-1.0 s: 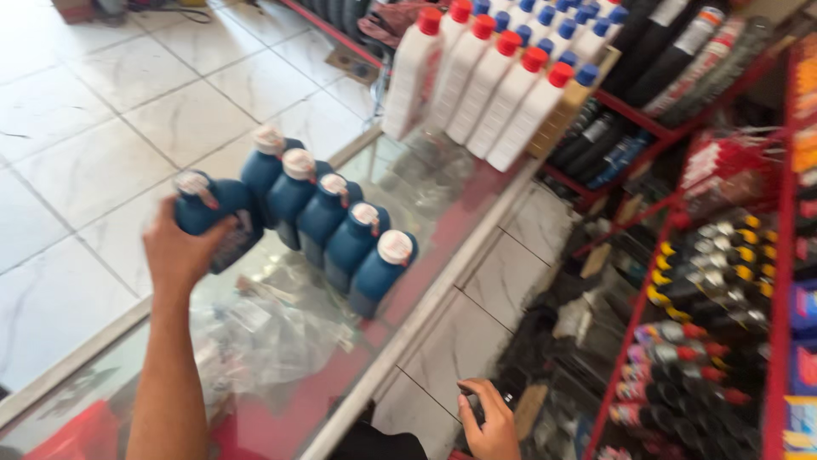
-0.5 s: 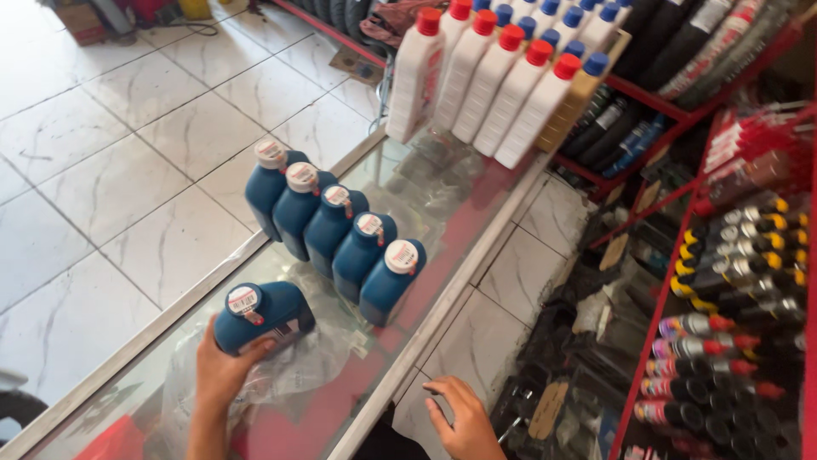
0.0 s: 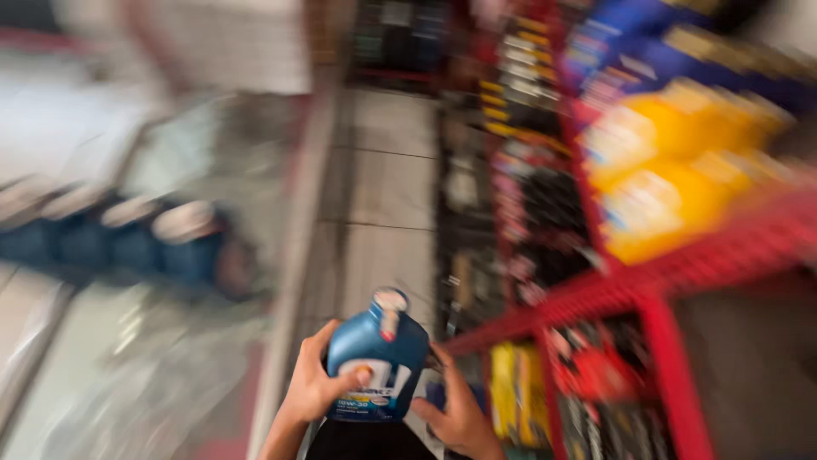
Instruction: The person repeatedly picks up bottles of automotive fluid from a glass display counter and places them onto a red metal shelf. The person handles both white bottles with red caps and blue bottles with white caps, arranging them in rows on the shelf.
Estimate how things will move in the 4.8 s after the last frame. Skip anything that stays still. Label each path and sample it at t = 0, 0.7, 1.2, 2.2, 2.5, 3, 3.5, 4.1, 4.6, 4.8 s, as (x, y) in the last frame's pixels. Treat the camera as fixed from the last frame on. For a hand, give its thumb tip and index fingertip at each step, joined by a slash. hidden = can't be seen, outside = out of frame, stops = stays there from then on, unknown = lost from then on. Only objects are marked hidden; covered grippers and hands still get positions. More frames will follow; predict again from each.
blue oil bottle with white cap: (375, 362) outside outside hidden hidden hidden outside stops
left hand: (369, 375)/(363, 340) (664, 421)/(748, 439) outside outside (814, 378)/outside (798, 372)/outside (521, 364)/(526, 351) (310, 357)/(298, 336) (244, 377)/(190, 371) (237, 370)/(186, 365)
right hand: (413, 400)/(428, 345) outside outside outside outside outside/(665, 421) (476, 438)/(484, 414) (379, 358)/(376, 335) (199, 287)/(185, 273) (81, 282)/(62, 235)

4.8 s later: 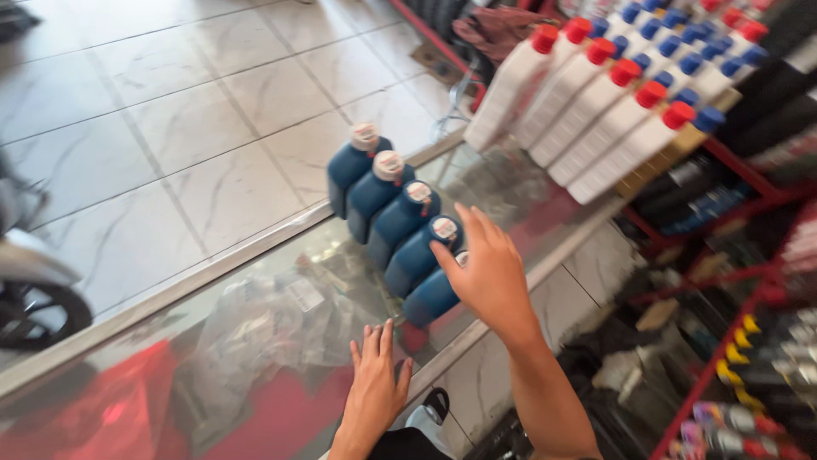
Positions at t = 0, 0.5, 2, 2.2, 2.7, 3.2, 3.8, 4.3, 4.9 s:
blue oil bottle with white cap: (417, 257) (379, 280) outside outside outside outside outside outside hidden
left hand: (408, 363)/(385, 322) (386, 348)/(330, 310) outside outside outside outside outside outside outside
right hand: (438, 245)/(458, 208) (351, 314)/(355, 283) outside outside outside outside outside outside outside

